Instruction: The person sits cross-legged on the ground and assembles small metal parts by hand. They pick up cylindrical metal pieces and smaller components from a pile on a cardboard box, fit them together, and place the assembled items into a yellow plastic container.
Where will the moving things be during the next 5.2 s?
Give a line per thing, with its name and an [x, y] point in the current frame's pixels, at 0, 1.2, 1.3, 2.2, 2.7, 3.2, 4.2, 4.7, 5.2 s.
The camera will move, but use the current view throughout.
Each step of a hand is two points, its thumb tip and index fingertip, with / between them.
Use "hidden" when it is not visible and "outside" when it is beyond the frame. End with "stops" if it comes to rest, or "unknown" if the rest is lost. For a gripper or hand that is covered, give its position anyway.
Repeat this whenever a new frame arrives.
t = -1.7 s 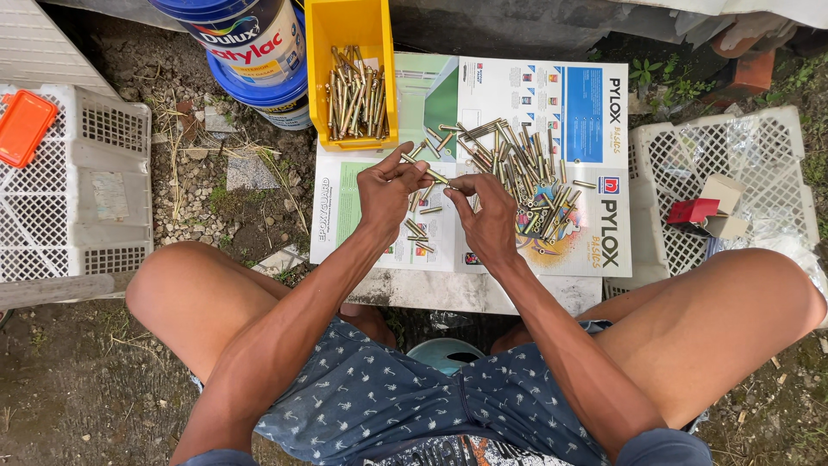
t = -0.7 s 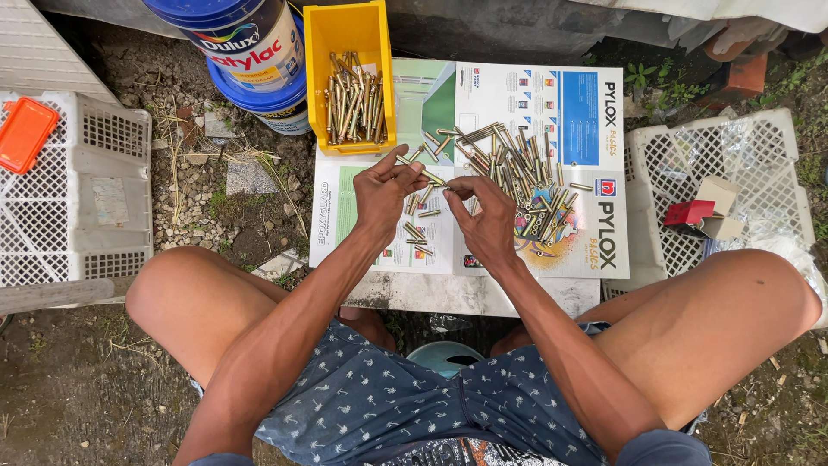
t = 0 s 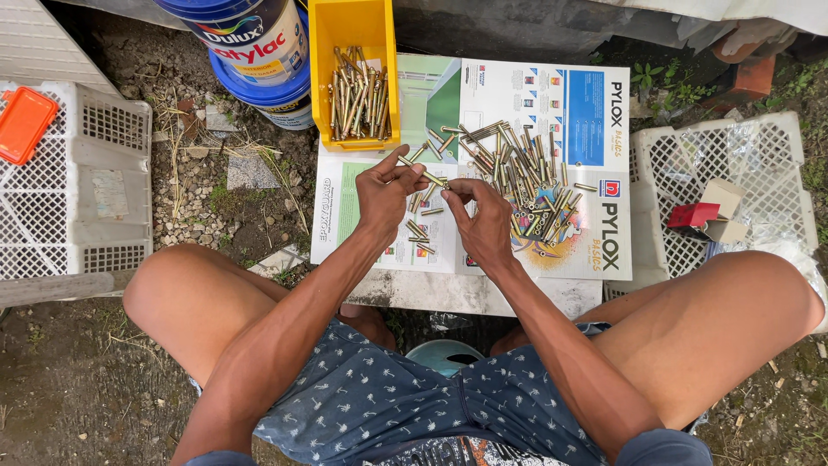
brass-colored sleeve anchor bolt: [424, 173] [387, 173] [386, 173] [432, 173] [452, 173] [451, 174] [453, 175] [455, 178] [478, 194]
left hand: [418, 166]/[405, 149] [381, 167]/[369, 159] [380, 167]/[370, 159] [429, 167]/[410, 158] [451, 167]/[432, 159] [449, 167]/[429, 159] [449, 168]/[430, 159] [452, 171]/[433, 162] [479, 187]/[459, 178]
right hand: [446, 190]/[451, 185] [485, 160]/[483, 155] [501, 152]/[496, 145] [571, 194]/[569, 187] [546, 264]/[552, 257] [544, 244]/[549, 232] [545, 242]/[546, 236] [536, 241]/[539, 233] [512, 225]/[516, 213]

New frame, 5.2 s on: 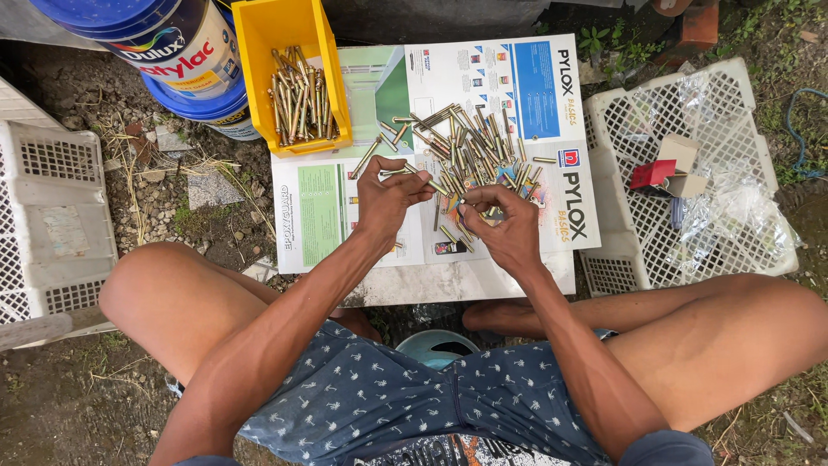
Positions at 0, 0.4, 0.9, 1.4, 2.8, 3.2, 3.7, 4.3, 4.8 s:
right hand: [463, 208]/[465, 196] [455, 207]/[458, 196] [455, 200]/[457, 194] [457, 201]/[457, 194] [450, 202]/[455, 209] [441, 210]/[453, 196] [443, 206]/[458, 204] [453, 198]/[443, 227] [448, 196]/[440, 227]

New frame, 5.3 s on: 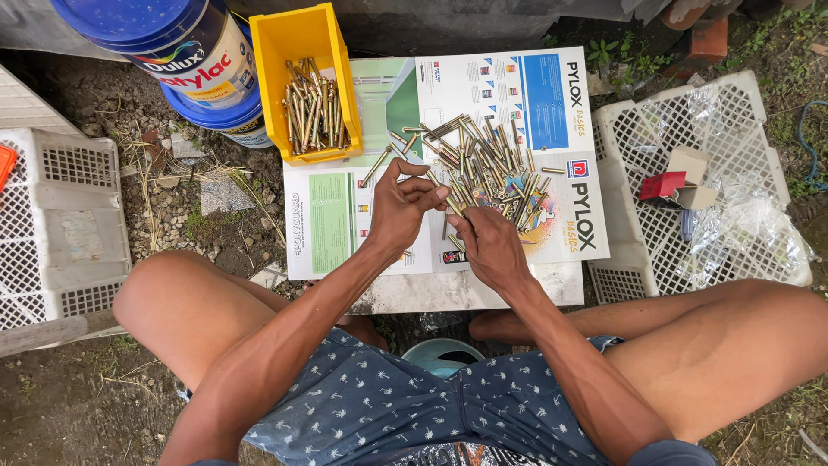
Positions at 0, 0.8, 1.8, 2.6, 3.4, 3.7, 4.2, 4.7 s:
brass-colored sleeve anchor bolt: [445, 195] [448, 195] [439, 194] [305, 114] hidden hidden hidden hidden
left hand: [443, 190]/[426, 173] [446, 189]/[428, 175] [438, 181]/[434, 174] [313, 112]/[300, 97] [436, 230]/[437, 219] [404, 187]/[407, 179] [390, 186]/[389, 177] [393, 187]/[390, 176]
right hand: [453, 219]/[463, 231] [469, 201]/[449, 230] [454, 211]/[450, 223] [507, 181]/[496, 188] [519, 208]/[512, 202] [512, 206]/[505, 201] [493, 224]/[494, 212] [509, 209]/[505, 205]

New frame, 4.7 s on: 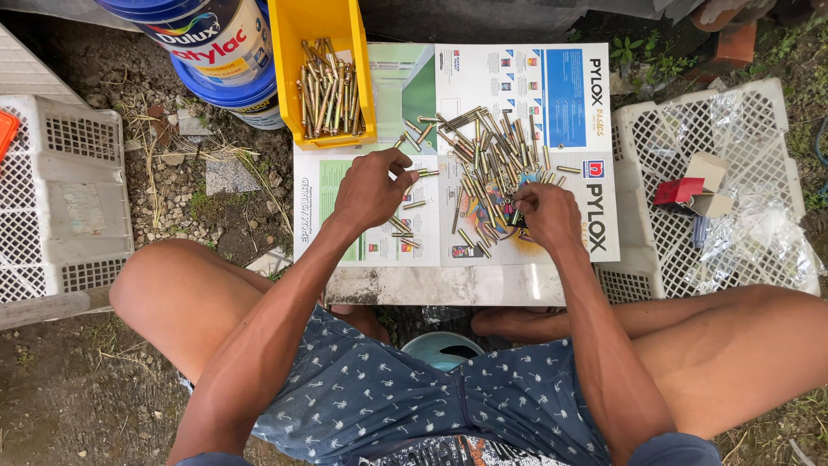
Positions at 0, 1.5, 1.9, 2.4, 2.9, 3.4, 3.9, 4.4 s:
thin threaded metal bolt: hidden hidden hidden [441, 178] [443, 173] [457, 175] [457, 181] [458, 183]
left hand: [410, 177]/[407, 166] [418, 185]/[415, 173] [427, 195]/[428, 188] [449, 193]/[453, 190] [442, 189]/[447, 185] [451, 191]/[452, 183] stops
right hand: [522, 206]/[519, 201] [503, 201]/[506, 197] [506, 197]/[509, 194] [467, 215]/[471, 208] [554, 184]/[547, 176] [525, 178]/[524, 173] [507, 199]/[513, 192] [493, 199]/[504, 182]

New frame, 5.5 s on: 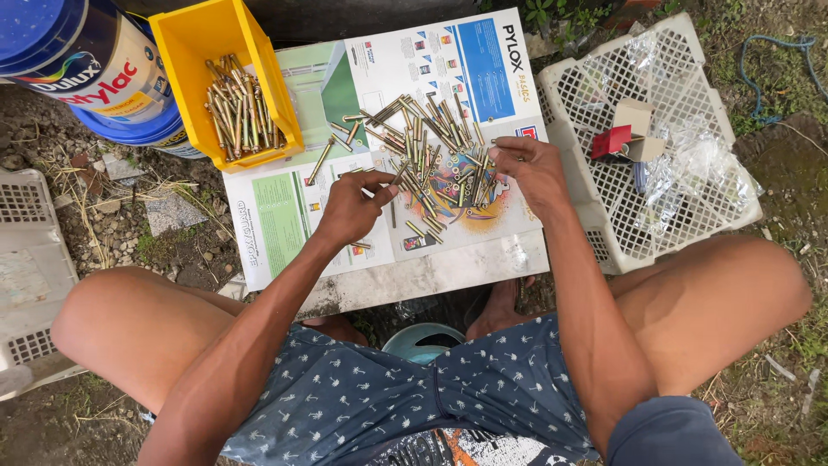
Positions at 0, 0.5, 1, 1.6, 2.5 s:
thin threaded metal bolt: [399, 175] [393, 168] [409, 184] [424, 184] [413, 189]
left hand: [394, 190]/[394, 179] [387, 182]/[389, 171] [400, 193]/[404, 183] [416, 202]/[421, 189] [388, 200]/[398, 191]
right hand: [488, 154]/[496, 144] [484, 183]/[480, 174] [464, 193]/[464, 186] [445, 168]/[444, 165] [433, 184]/[437, 178]

